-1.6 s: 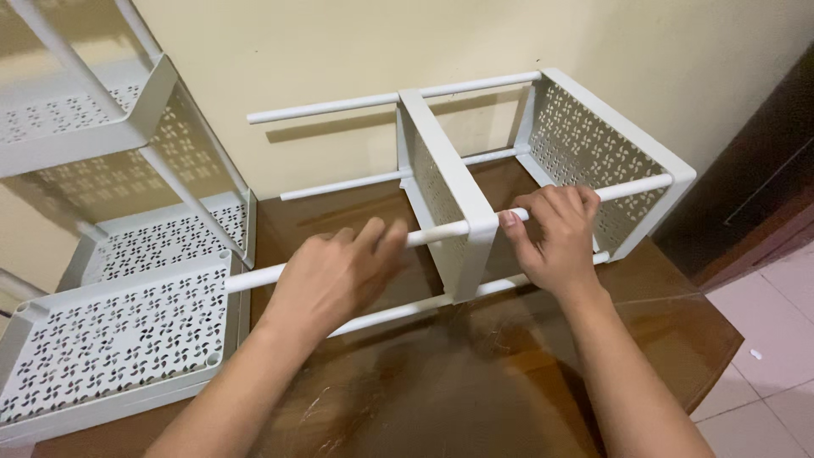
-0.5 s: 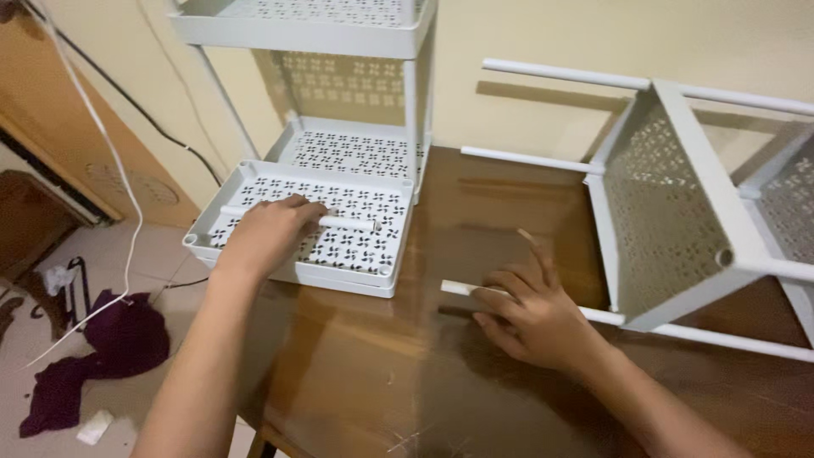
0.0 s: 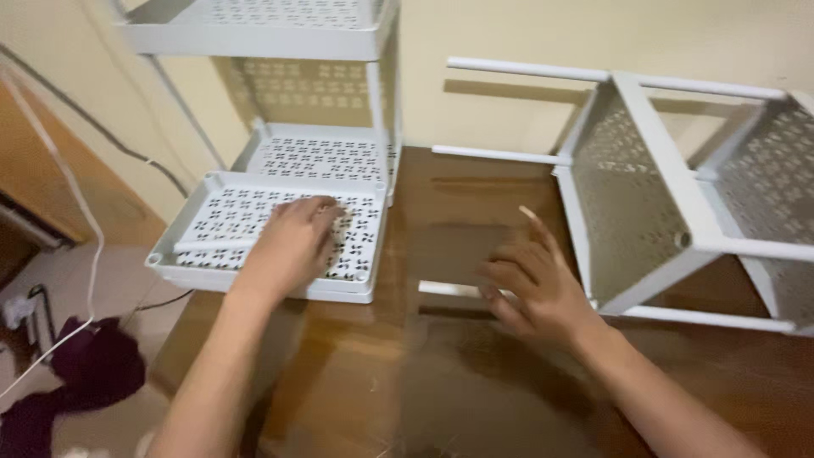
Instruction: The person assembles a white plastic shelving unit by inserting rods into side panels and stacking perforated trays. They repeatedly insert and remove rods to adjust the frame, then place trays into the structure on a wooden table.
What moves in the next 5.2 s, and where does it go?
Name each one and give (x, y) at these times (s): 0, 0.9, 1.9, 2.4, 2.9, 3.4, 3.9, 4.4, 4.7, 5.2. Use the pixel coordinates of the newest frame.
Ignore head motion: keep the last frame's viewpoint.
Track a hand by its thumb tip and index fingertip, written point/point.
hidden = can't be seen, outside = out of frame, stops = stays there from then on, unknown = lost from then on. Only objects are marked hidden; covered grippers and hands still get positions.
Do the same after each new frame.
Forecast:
white plastic shelf frame with two perforated trays: (700, 197) (768, 201) (753, 195) (752, 197) (745, 196) (745, 197) (690, 198) stops
white plastic rod: (502, 295) (503, 286) (510, 286) (510, 282) (507, 281) (507, 284) (479, 256) (341, 228) (291, 220) (279, 231)
left hand: (333, 240)/(343, 215) (554, 292)/(550, 286) (523, 289)/(521, 282) (533, 294)/(519, 275) (532, 289)/(514, 284) (523, 288)/(501, 285) (483, 270)/(487, 245) (369, 241)/(353, 219) (301, 228)/(285, 211) (274, 231)/(267, 225)
right hand: (488, 287)/(488, 272) (698, 248)/(726, 223) (696, 246)/(731, 217) (703, 239)/(732, 214) (700, 243)/(726, 219) (704, 240)/(731, 219) (668, 270)/(685, 259) (418, 250)/(419, 231) (345, 233)/(347, 225) (328, 232)/(324, 221)

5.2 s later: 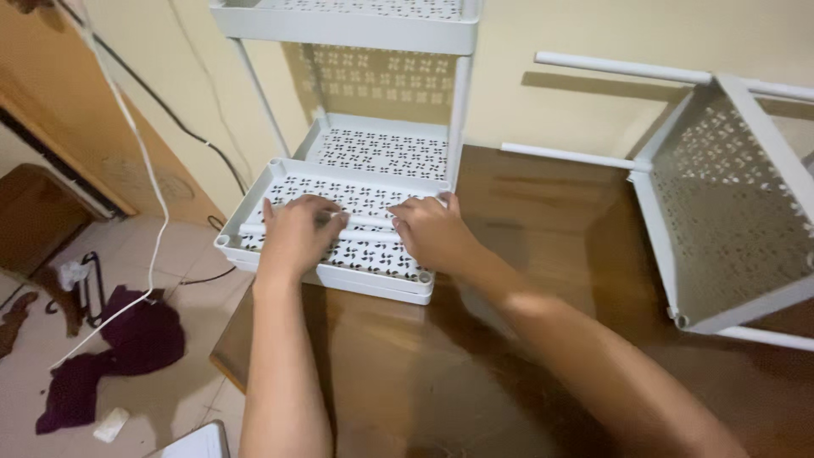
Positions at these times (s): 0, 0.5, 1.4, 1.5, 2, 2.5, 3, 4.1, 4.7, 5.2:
white plastic shelf frame with two perforated trays: (738, 206) (738, 206) outside outside outside outside outside outside outside outside
white plastic rod: (623, 67) (623, 67) (623, 67) (623, 67) (623, 67) (623, 67) (551, 139) (571, 138) (594, 139) (599, 149)
left hand: (344, 218)/(336, 212) (476, 248)/(480, 239) (612, 258)/(619, 248) (608, 261)/(616, 247) (625, 255)/(637, 235) (726, 193)/(760, 136) (718, 152)/(748, 118) (733, 153)/(662, 140) (742, 160)/(689, 124) (689, 176)/(711, 116)
right hand: (396, 222)/(391, 212) (716, 144)/(774, 100) (799, 240)/outside (798, 243)/outside (701, 239)/(773, 198) (643, 274)/(720, 229) (788, 211)/outside outside (813, 204)/outside (812, 201)/outside

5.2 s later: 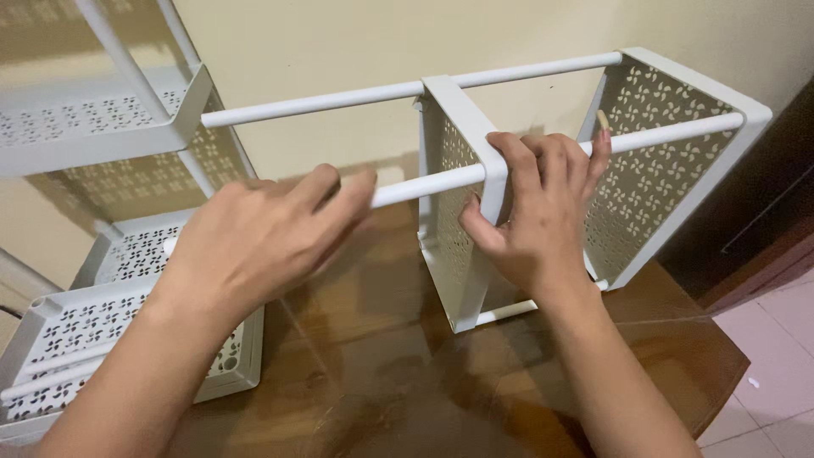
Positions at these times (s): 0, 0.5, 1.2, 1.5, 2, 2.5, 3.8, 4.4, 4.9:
white plastic shelf frame with two perforated trays: (560, 186) (552, 190) (394, 248) (394, 248) (394, 248) (394, 248) (566, 188) (572, 195) (547, 188)
white plastic rod: (326, 207) (286, 217) (177, 322) (141, 330) (149, 337) (122, 342) stops
white plastic rod: (313, 104) (313, 104) (313, 104) (313, 104) (313, 104) (313, 104) (313, 104) (313, 104) (320, 151)
left hand: (353, 223)/(347, 174) (314, 227)/(295, 208) (173, 335)/(178, 313) (135, 342)/(136, 323) (130, 355)/(143, 330) (168, 329)/(171, 304) (433, 157)/(421, 102) (374, 107)/(356, 50) (378, 160)/(333, 157)
right hand: (471, 203)/(496, 141) (451, 206)/(499, 134) (255, 333)/(248, 302) (204, 326)/(207, 311) (206, 320)/(209, 311) (251, 313)/(244, 266) (470, 231)/(503, 132) (478, 246)/(504, 155) (484, 296)/(490, 249)

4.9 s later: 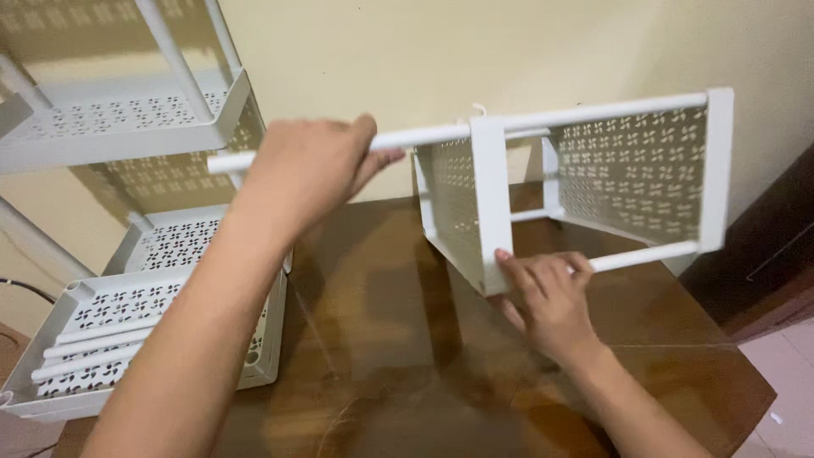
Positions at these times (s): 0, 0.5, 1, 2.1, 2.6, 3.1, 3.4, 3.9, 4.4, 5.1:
white plastic shelf frame with two perforated trays: (560, 191) (525, 211) (523, 218) (515, 214) (518, 216) (516, 213) (516, 215) (520, 215) (520, 214) (501, 221)
white plastic rod: (340, 146) (338, 255) (340, 285) (339, 283) (339, 282) (340, 281) (338, 288) (342, 279) (341, 279) (241, 288)
left hand: (395, 158)/(351, 153) (379, 258)/(358, 248) (388, 294)/(356, 283) (436, 277)/(415, 251) (426, 274)/(386, 278) (393, 274)/(371, 255) (403, 286)/(370, 302) (411, 275)/(380, 269) (402, 276)/(391, 256) (297, 280)/(291, 278)
right hand: (492, 297)/(500, 250) (461, 336)/(452, 290) (456, 287)/(473, 223) (452, 294)/(465, 226) (459, 293)/(483, 256) (458, 291)/(482, 254) (455, 292)/(480, 250) (455, 292)/(481, 247) (455, 289)/(482, 247) (459, 290)/(474, 242)

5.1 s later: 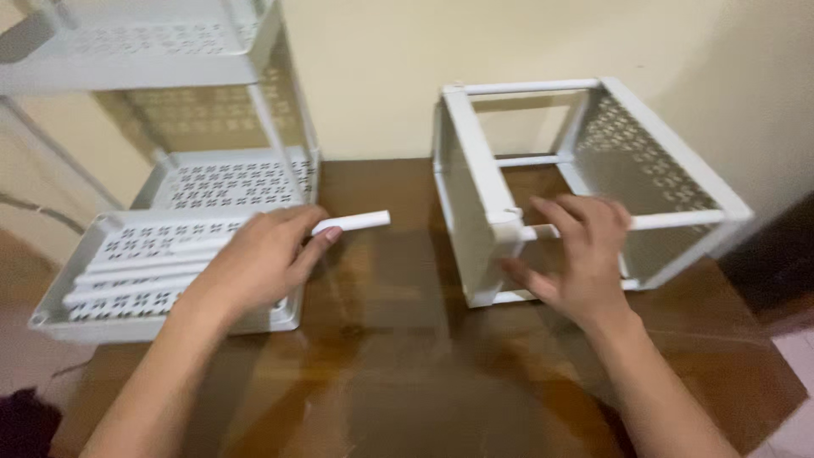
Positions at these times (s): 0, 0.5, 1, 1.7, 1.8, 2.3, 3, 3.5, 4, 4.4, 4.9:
white plastic shelf frame with two perforated trays: (566, 191) (536, 203) (536, 203) (564, 188) (567, 185) (539, 195) (515, 188) (525, 198) stops
white plastic rod: (280, 233) (178, 284) (187, 285) (160, 278) stops
left hand: (335, 231)/(327, 229) (204, 293)/(210, 275) (211, 294)/(224, 271) (475, 272)/(462, 190) (506, 275)/(486, 175) (479, 253)/(454, 207) (469, 260)/(441, 212) (467, 268)/(443, 217) (470, 268)/(447, 217) (475, 263)/(441, 212) (429, 135)/(388, 145)
right hand: (505, 261)/(531, 211) (377, 333)/(372, 319) (367, 349)/(357, 333) (547, 250)/(546, 216) (533, 244)/(543, 222) (481, 245)/(493, 239) (476, 251)/(485, 241) (477, 273)/(507, 278) (478, 264)/(497, 265) (472, 271)/(470, 240) (634, 158)/(677, 133)

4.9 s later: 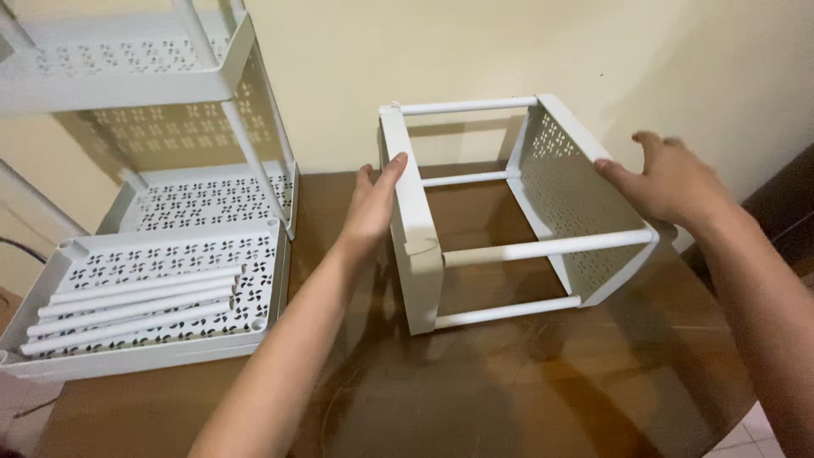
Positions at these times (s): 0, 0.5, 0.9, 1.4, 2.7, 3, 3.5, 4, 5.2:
white plastic shelf frame with two perforated trays: (499, 210) (480, 174) (461, 173) (460, 178) (467, 176) (450, 181) (473, 182) (465, 182) (475, 140)
left hand: (405, 154)/(365, 165) (412, 182)/(384, 132) (385, 240)/(360, 188) (383, 262)/(325, 184) (370, 177)/(325, 120) (375, 178)/(327, 120) (368, 184)/(330, 120) (365, 176)/(317, 112) (376, 249)/(328, 203)
right hand: (598, 169)/(634, 144) (592, 194)/(606, 168) (548, 236)/(573, 196) (544, 244)/(623, 194) (403, 183)/(445, 187) (382, 163)/(394, 138) (394, 186)/(435, 192) (390, 165)/(411, 160) (604, 108)/(654, 27)

